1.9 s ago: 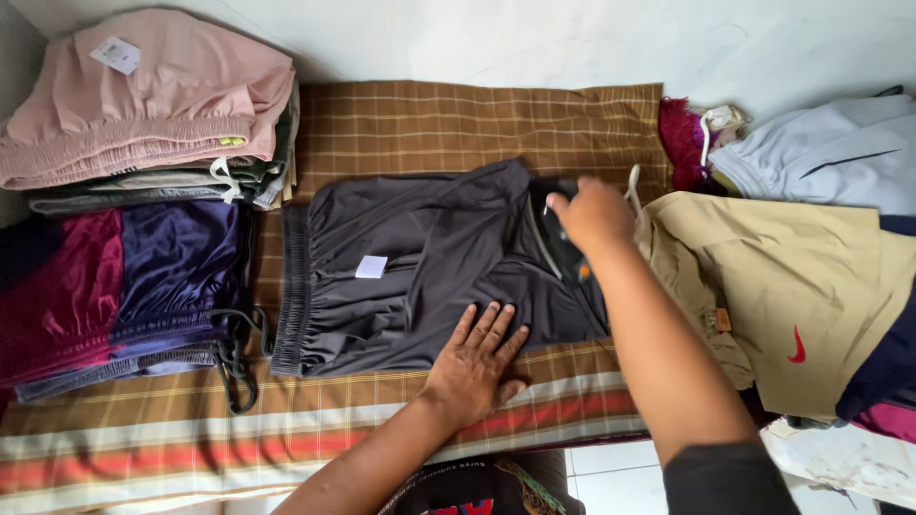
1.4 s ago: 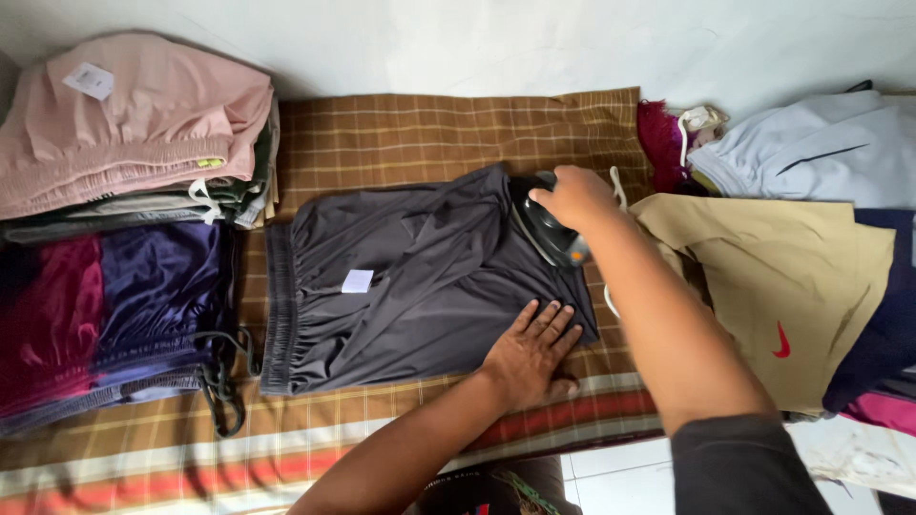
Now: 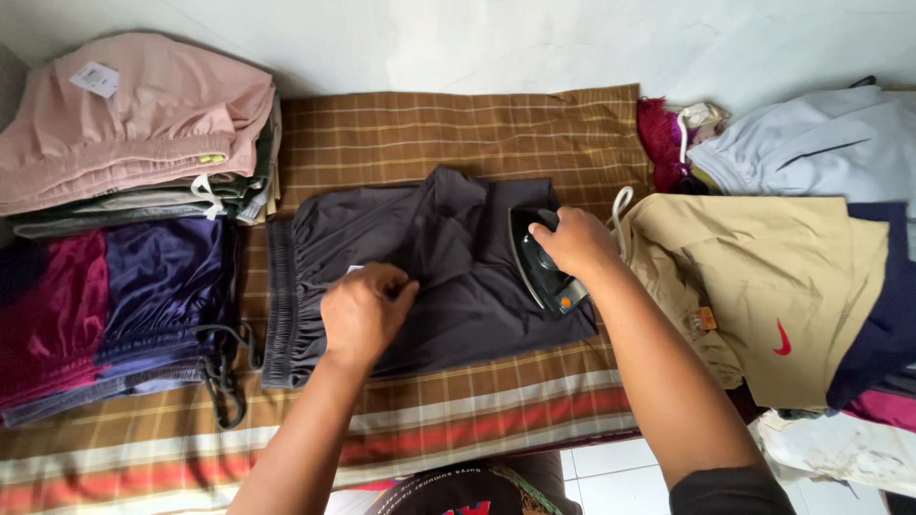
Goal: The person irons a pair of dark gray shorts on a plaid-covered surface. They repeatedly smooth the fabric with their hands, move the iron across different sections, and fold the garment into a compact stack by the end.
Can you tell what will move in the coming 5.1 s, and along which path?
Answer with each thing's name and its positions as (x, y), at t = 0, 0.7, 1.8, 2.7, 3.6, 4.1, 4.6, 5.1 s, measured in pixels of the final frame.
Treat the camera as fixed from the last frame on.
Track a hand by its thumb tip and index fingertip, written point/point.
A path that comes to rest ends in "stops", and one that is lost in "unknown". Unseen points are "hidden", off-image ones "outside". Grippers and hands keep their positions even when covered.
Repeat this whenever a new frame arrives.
black clothes iron: (545, 260) (532, 259) (519, 271) (459, 297) stops
dark gray shorts: (426, 279) (420, 279) (415, 275) (402, 281) (398, 279) (400, 280) (402, 274) (413, 276)
left hand: (412, 290)/(402, 285) (445, 274)/(423, 260) (395, 294)/(385, 302) (411, 272)/(413, 260) (414, 280)/(412, 272) (400, 298)/(403, 278) (405, 289)/(410, 274) (398, 292)/(407, 286)
right hand: (535, 223)/(561, 227) (529, 224)/(553, 234) (516, 240)/(542, 213) (427, 251)/(426, 249) (440, 275)/(431, 258) (433, 270)/(433, 257) (428, 281)/(421, 261) (429, 267)/(422, 257)

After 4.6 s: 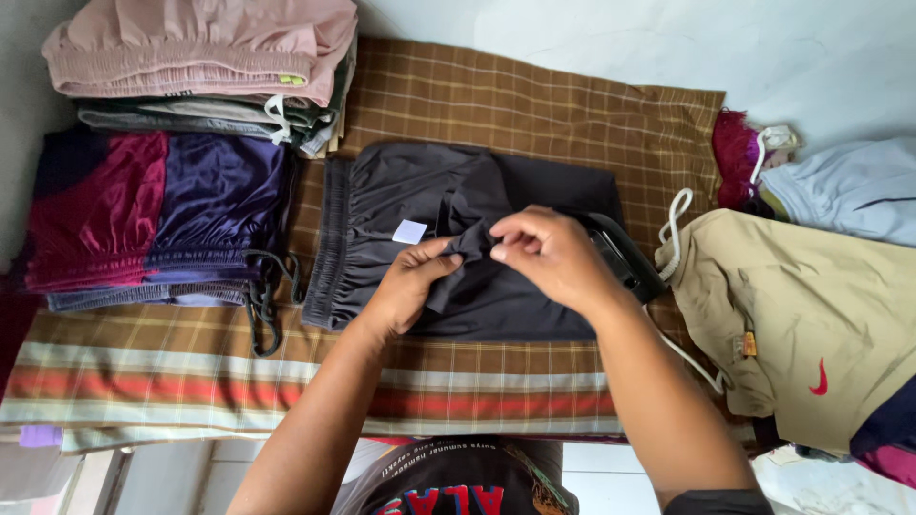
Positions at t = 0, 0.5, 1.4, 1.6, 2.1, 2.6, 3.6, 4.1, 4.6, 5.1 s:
black clothes iron: (615, 256) (615, 256) (615, 256) (615, 256) (615, 256) (615, 256) (615, 256) (605, 275) (612, 239) (586, 224)
left hand: (459, 259)/(466, 245) (448, 260)/(457, 257) (438, 262)/(448, 259) (432, 263)/(444, 259) (458, 290)/(463, 263) (502, 328)/(519, 306) (444, 323)/(445, 314) (449, 295)/(435, 284) (441, 227)/(439, 221) (507, 365)/(488, 362)
right hand: (495, 255)/(492, 233) (502, 241)/(498, 229) (491, 250)/(487, 247) (467, 310)/(460, 302) (465, 213)/(459, 203) (505, 218)/(501, 202) (514, 165)/(512, 142) (593, 244)/(614, 227) (565, 202)/(586, 200) (535, 219)/(560, 219)

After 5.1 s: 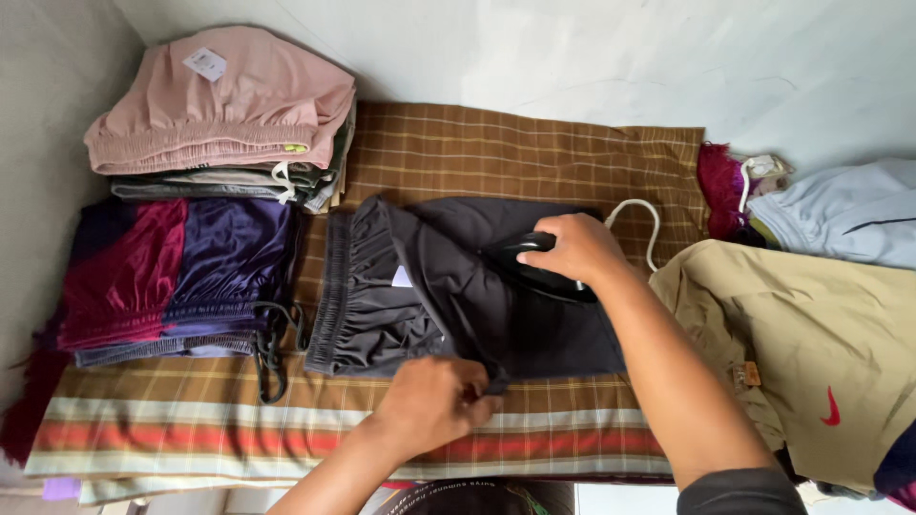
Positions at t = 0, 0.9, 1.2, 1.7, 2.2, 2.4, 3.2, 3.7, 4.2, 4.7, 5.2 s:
black clothes iron: (541, 267) (488, 237) (461, 222) (419, 214) (407, 210) (440, 218) (554, 284) (634, 256) (648, 180) (650, 196) (651, 199)
left hand: (497, 401)/(479, 399) (353, 201)/(352, 201) (344, 203)/(356, 202) (352, 248)/(361, 244) (384, 259)/(375, 215) (395, 259)/(390, 220) (400, 260)/(400, 228) (400, 261)/(399, 231) (406, 280)/(408, 253) (438, 352)/(454, 335) (467, 319)/(470, 306)
right hand: (521, 257)/(545, 255) (474, 237)/(491, 230) (442, 216)/(462, 206) (406, 214)/(427, 210) (385, 203)/(406, 189) (417, 205)/(436, 183) (535, 251)/(567, 246) (631, 218)/(659, 227) (664, 157)/(667, 176) (655, 216)/(663, 216) (476, 384)/(501, 330)

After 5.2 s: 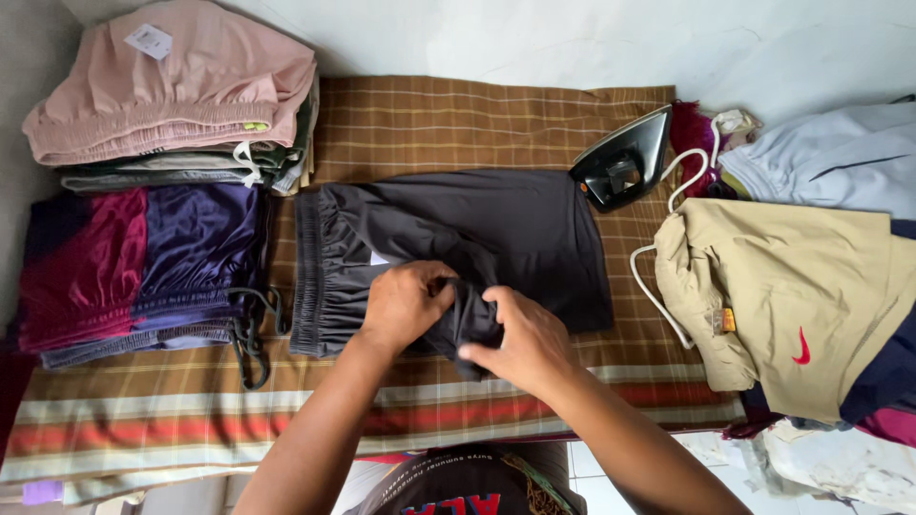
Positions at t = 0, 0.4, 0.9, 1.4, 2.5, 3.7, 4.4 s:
dark gray shorts: (449, 263) (453, 264) (450, 262) (447, 263) (456, 267) (461, 226) (449, 251)
left hand: (453, 290)/(454, 277) (450, 294)/(451, 251) (518, 340)/(511, 330) (519, 283)/(531, 266) (341, 199)/(343, 185) (329, 307)/(332, 297) (466, 274)/(434, 220)
right hand: (465, 353)/(488, 298) (575, 224)/(574, 210) (552, 228)/(549, 221) (596, 189)/(617, 157) (541, 184)/(539, 179) (595, 288)/(583, 283) (506, 262)/(538, 222)

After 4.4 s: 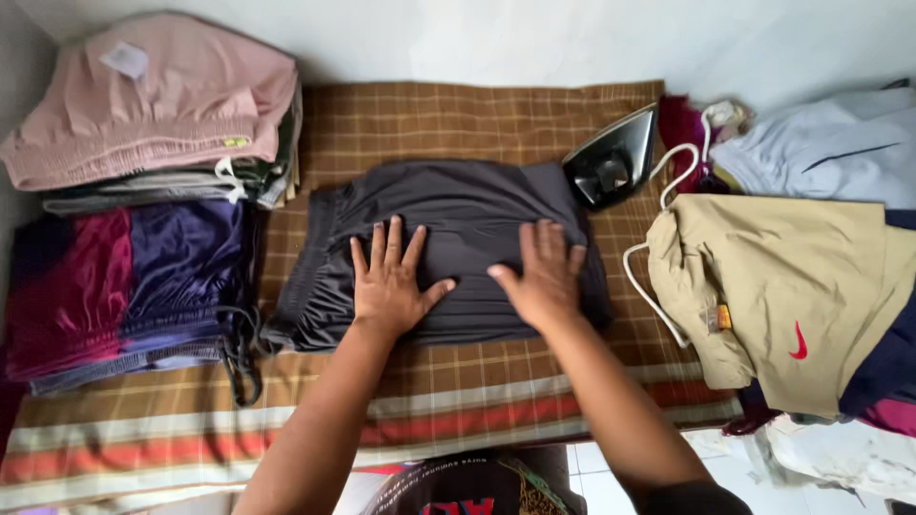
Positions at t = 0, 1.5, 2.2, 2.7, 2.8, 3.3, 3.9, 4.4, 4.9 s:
black clothes iron: (613, 162) (613, 162) (585, 221) (579, 218) (582, 214) (554, 213) (577, 291) (526, 290) (509, 297)
left hand: (454, 284)/(420, 230) (470, 236)/(442, 190) (525, 296)/(508, 248) (530, 301)/(505, 247) unknown
right hand: (495, 269)/(526, 227) (563, 233)/(575, 223) (575, 192)/(609, 205) (574, 178)/(600, 183) (573, 175)/(599, 178) (543, 176)/(569, 172) (567, 260)/(593, 269) (512, 288)/(530, 281) (491, 291)/(513, 290)

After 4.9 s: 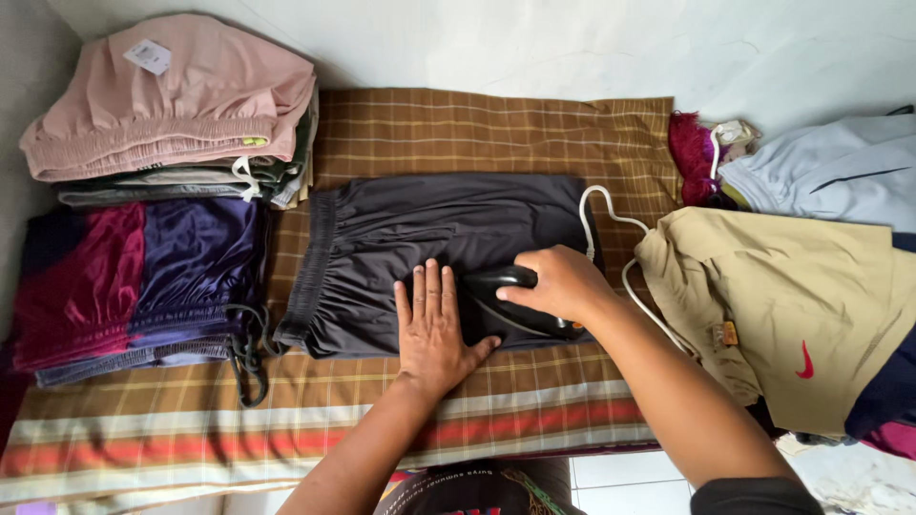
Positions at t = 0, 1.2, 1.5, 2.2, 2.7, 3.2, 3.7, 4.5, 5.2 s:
black clothes iron: (521, 300) (427, 304) (413, 303) (371, 300) (359, 316) (350, 324) (353, 230) (460, 246) (454, 217)
left hand: (499, 347)/(446, 269) (436, 357)/(355, 293) (440, 354)/(367, 299) (383, 353)/(311, 313) (294, 366)/(258, 330) (311, 348)/(265, 307) (409, 310)/(355, 268) (429, 266)/(397, 219) (441, 248)/(402, 213)
right hand: (505, 294)/(525, 294) (396, 305)/(428, 298) (388, 295)/(416, 289) (342, 294)/(377, 286) (322, 311)/(360, 310) (327, 327)/(350, 316) (322, 214)/(352, 202) (434, 221)/(461, 207) (425, 189)/(449, 174)

